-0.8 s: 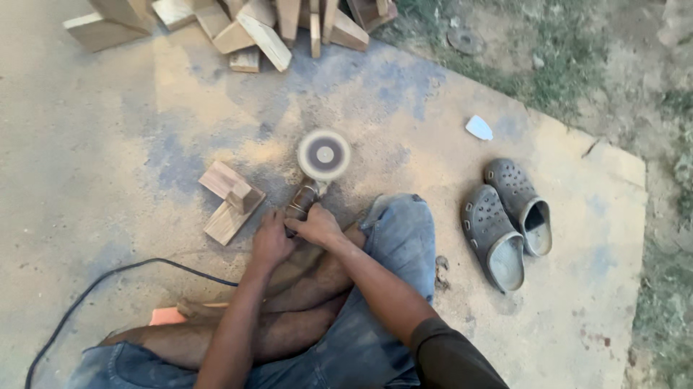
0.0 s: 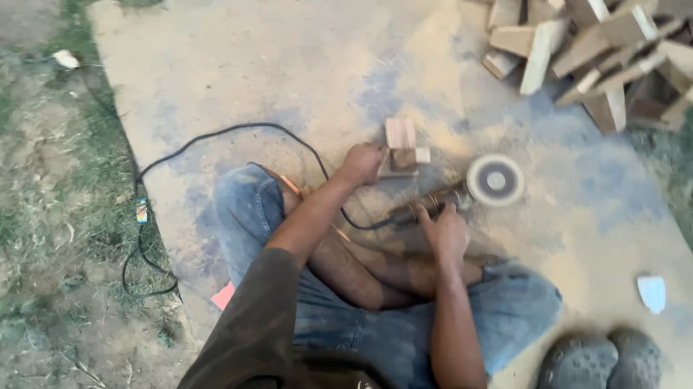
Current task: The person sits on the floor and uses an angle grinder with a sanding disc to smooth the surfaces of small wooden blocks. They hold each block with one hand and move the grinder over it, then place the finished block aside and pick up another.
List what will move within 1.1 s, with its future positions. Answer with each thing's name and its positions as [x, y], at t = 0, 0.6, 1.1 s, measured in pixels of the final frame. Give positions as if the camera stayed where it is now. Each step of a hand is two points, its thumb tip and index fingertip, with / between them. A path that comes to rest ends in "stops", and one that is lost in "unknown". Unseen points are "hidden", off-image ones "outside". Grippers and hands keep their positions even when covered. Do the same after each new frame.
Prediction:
left hand: [376, 166]/[381, 153] [282, 114]/[257, 67] [251, 284]/[224, 255]
right hand: [417, 208]/[443, 212] [389, 228]/[409, 206] [411, 248]/[430, 225]

